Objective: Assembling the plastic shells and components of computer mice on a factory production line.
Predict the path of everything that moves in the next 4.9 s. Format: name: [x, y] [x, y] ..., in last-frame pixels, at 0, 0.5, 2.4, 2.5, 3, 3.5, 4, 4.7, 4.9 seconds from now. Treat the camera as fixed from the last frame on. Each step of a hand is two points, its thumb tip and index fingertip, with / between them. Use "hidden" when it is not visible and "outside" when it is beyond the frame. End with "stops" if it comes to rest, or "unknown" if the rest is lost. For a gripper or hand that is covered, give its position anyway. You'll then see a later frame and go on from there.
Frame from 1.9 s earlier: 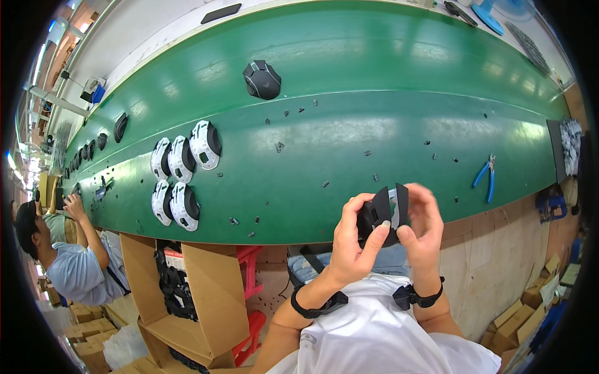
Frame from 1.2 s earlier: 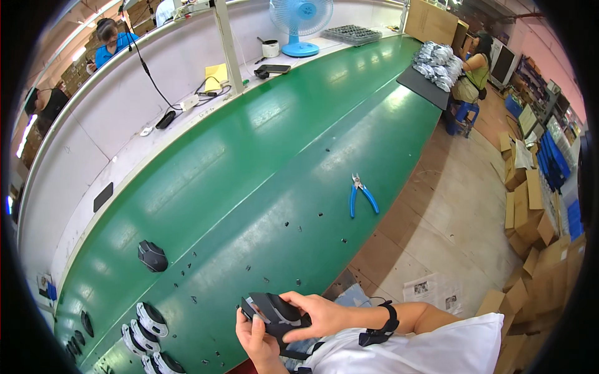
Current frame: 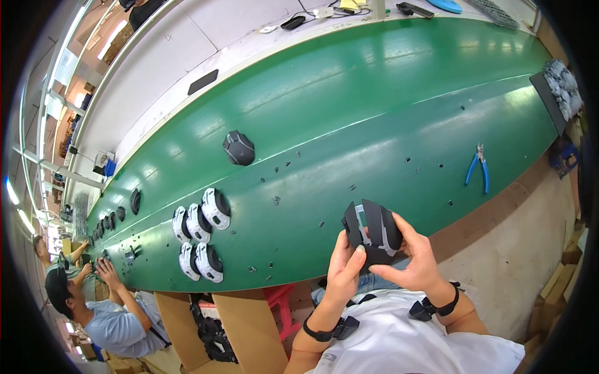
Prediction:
black mouse shell with grey trim: [372, 233] [366, 240] [379, 249] [381, 250] [377, 262] [373, 260] [380, 246] [371, 250] [370, 221]
left hand: [363, 250]/[361, 224] [346, 250]/[352, 221] [382, 263]/[364, 229] [384, 267]/[371, 233] [379, 280]/[370, 251] [374, 272]/[360, 248] [384, 270]/[370, 239] [374, 272]/[369, 245] [362, 253]/[354, 221]
right hand: [373, 269]/[388, 211] [372, 271]/[382, 221] [392, 263]/[391, 234] [392, 265]/[391, 236] [379, 283]/[384, 256] [376, 278]/[381, 252] [393, 262]/[390, 238] [403, 251]/[392, 231] [414, 214]/[397, 202]

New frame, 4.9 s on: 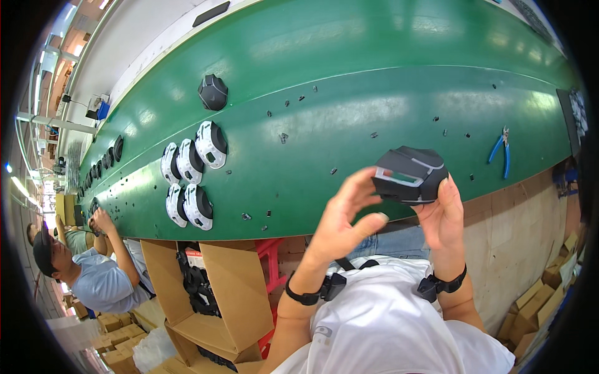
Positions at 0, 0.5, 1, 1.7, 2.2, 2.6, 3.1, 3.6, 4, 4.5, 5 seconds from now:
black mouse shell with grey trim: [410, 175] [393, 196] [345, 189] [238, 72] stops
bunch of black mouse covers: hidden hidden hidden hidden hidden hidden hidden hidden hidden [222, 365] outside
left hand: [384, 211]/[379, 173] [382, 201]/[388, 202] [329, 181]/[325, 163] [200, 257]/[199, 257] [202, 364]/[204, 364] [244, 329]/[246, 332] [246, 328]/[244, 327] [248, 342]/[243, 345] [230, 350]/[225, 354] [223, 361]/[220, 367] outside
right hand: [447, 178]/[427, 162] [442, 205]/[427, 171] [388, 186]/[380, 153] [344, 64]/[344, 63] [272, 228]/[246, 208] [282, 217]/[241, 206] [273, 222]/[240, 213] [272, 214]/[236, 209] [272, 211]/[237, 207] [271, 211]/[238, 208] [267, 218]/[234, 214]

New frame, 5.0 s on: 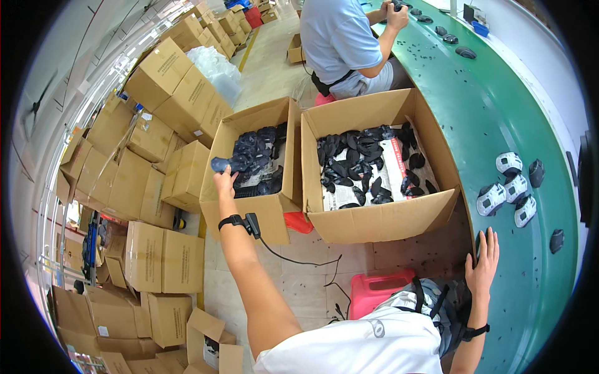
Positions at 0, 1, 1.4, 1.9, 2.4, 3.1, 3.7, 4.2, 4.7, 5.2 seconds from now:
bunch of black mouse covers: [223, 165] [262, 123] [517, 279] [518, 307] [523, 310] stops
black mouse top cover: hidden hidden hidden hidden [525, 327] [520, 314] [510, 322] [498, 332] [503, 328] [513, 320]
left hand: [228, 164]/[227, 162] [259, 123]/[254, 120] [513, 263]/[522, 258] [508, 264]/[517, 263] [504, 311]/[514, 301] [506, 328]/[510, 320] [514, 323]/[508, 321] [506, 330]/[498, 328] [511, 324]/[505, 324] [519, 309]/[508, 318]
right hand: [475, 257]/[485, 232] [476, 260]/[489, 241] [525, 299]/[522, 266] [516, 319]/[526, 309] [525, 325]/[527, 319] [509, 332]/[516, 328] [507, 326]/[509, 327] [504, 331]/[494, 338] [509, 328]/[501, 335] [514, 321]/[511, 325]

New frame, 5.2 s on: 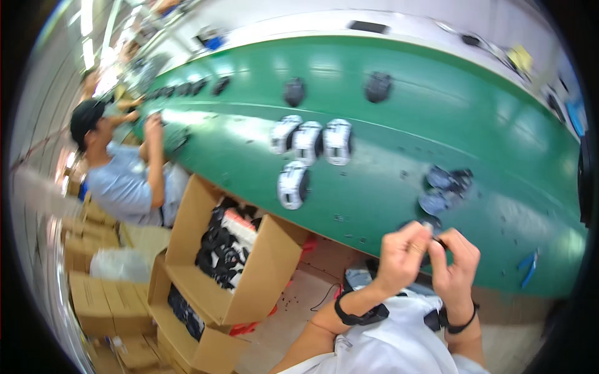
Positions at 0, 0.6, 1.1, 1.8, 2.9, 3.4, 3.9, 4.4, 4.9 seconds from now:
black mouse top cover: [434, 243] [447, 246] [447, 252] [469, 229] [465, 233] [455, 239] [468, 238] [455, 232] [443, 231]
white and black mouse shell: [285, 134] [285, 134] [285, 134] [285, 134] [285, 134] [358, 140] [345, 170] [451, 223] [444, 226]
left hand: [427, 230]/[426, 247] [436, 221]/[431, 244] [446, 239]/[443, 242] [464, 213]/[456, 193] [361, 193]/[358, 191] [365, 142]/[337, 126] [367, 182]/[344, 156] [436, 218]/[442, 208] [445, 245]/[433, 212]
right hand: [435, 243]/[438, 248] [445, 242]/[450, 249] [453, 245]/[449, 249] [466, 237]/[470, 225] [470, 236]/[469, 229] [459, 245]/[462, 236] [472, 244]/[473, 235] [462, 227]/[468, 223] [453, 237]/[465, 226]

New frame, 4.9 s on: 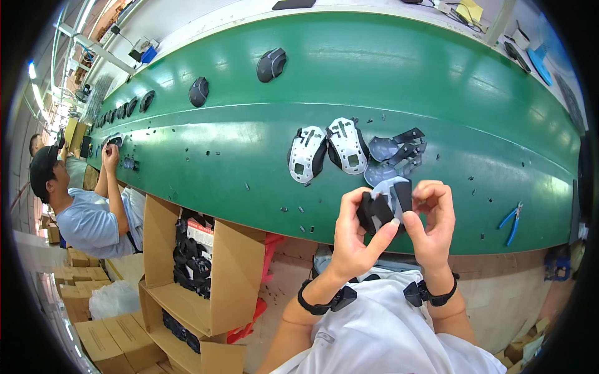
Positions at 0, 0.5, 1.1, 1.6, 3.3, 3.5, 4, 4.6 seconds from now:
black mouse top cover: [387, 208] [398, 215] [387, 199] [399, 209] [411, 238] [418, 243] [421, 231] [432, 246]
white and black mouse shell: [386, 203] [398, 210] [384, 199] [397, 210] [406, 235] [410, 239] [413, 226] [426, 243]
left hand: [393, 224]/[371, 189] [408, 235]/[377, 207] [377, 202]/[368, 183] [394, 246]/[371, 183] [406, 262]/[395, 243] [403, 265]/[398, 247] [406, 251]/[400, 239] [414, 278]/[406, 266]
right hand: [402, 212]/[414, 196] [403, 222]/[411, 220] [387, 242]/[395, 203] [395, 256]/[419, 202] [399, 258]/[427, 227] [401, 266]/[426, 226] [406, 253]/[430, 219] [430, 276]/[438, 232]

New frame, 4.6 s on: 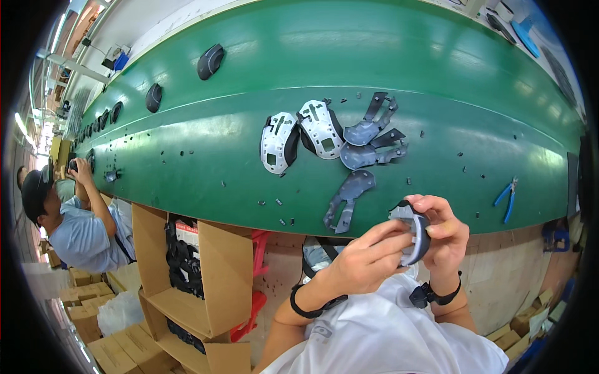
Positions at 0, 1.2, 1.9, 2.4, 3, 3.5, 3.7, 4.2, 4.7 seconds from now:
black mouse top cover: [420, 234] [390, 220] [402, 200] [405, 196] [406, 205] [407, 189] [405, 198] [438, 87] [412, 65]
white and black mouse shell: [412, 233] [390, 224] [400, 203] [403, 199] [405, 207] [406, 192] [404, 201] [438, 88] [412, 65]
left hand: [405, 267]/[394, 256] [374, 226]/[378, 212] [400, 246]/[387, 208] [399, 241]/[387, 216] [392, 250]/[394, 200] [392, 234]/[396, 201] [377, 220]/[385, 212] [339, 192]/[337, 178] [345, 151]/[342, 138]
right hand: [420, 268]/[426, 218] [394, 257]/[403, 208] [413, 233]/[413, 185] [410, 240]/[415, 182] [438, 207]/[426, 174] [435, 204]/[421, 182] [429, 223]/[418, 184] [456, 93]/[445, 87] [367, 116]/[380, 95]

